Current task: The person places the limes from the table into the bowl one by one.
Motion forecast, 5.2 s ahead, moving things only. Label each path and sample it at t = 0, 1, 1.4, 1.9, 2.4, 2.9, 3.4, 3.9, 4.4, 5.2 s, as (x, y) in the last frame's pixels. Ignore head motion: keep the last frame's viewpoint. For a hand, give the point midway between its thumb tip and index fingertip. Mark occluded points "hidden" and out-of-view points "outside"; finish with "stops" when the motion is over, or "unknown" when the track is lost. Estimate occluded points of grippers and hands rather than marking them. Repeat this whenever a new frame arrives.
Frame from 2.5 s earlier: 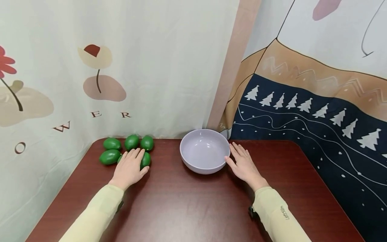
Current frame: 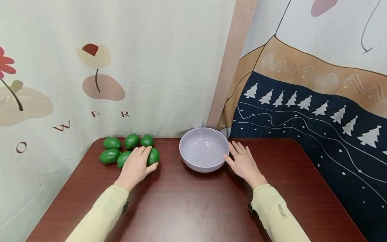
green lime: (152, 157) (163, 152) (165, 151) (171, 149) (177, 147) (181, 146) (185, 145) (189, 145) (192, 147) (194, 150)
left hand: (148, 156) (158, 151) (161, 150) (166, 147) (172, 146) (177, 145) (181, 145) (184, 146) (187, 148) (190, 152)

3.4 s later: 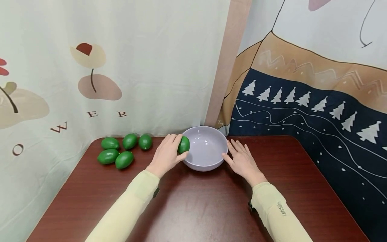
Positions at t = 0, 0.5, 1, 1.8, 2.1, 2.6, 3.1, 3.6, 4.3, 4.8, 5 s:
green lime: (183, 145) (186, 145) (190, 147) (192, 149) (193, 150) (193, 151) (194, 152) stops
left hand: (179, 145) (182, 145) (185, 147) (188, 151) (188, 151) (189, 152) (189, 152) (189, 151) (185, 148) (176, 146) (173, 147)

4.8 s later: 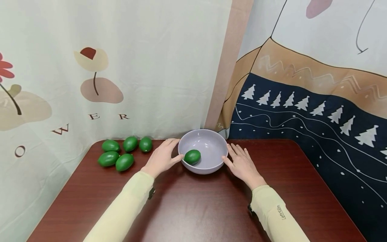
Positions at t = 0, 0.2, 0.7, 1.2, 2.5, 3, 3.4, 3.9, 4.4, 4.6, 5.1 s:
left hand: (177, 148) (174, 149) (165, 151) (160, 151) (136, 153) (128, 154) (123, 155) (122, 157) (122, 158) (121, 158) (124, 160)

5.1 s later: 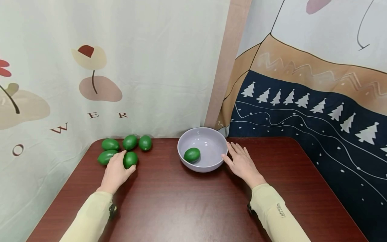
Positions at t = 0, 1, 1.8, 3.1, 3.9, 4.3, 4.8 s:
green lime: (130, 160) hidden (141, 156) (159, 154) (169, 153) (172, 153) (176, 152)

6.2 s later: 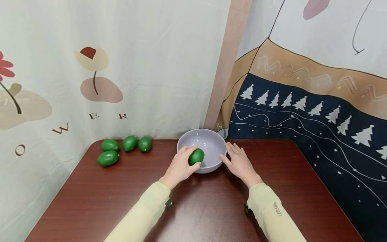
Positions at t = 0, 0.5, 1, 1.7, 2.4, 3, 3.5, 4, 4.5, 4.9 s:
green lime: (197, 157) (199, 159) (202, 159) (204, 161) (202, 162) stops
left hand: (193, 156) (196, 158) (198, 158) (200, 160) (197, 161) (189, 160) (183, 156) (176, 156) (169, 157) (160, 158)

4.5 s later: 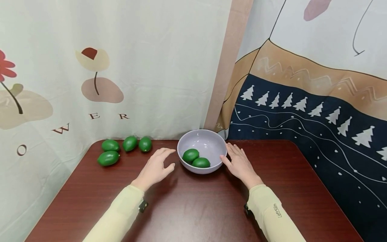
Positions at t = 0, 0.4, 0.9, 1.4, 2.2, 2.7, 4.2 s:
left hand: (169, 158) (161, 158) (148, 159) (136, 161) (121, 160) (111, 159) (101, 155)

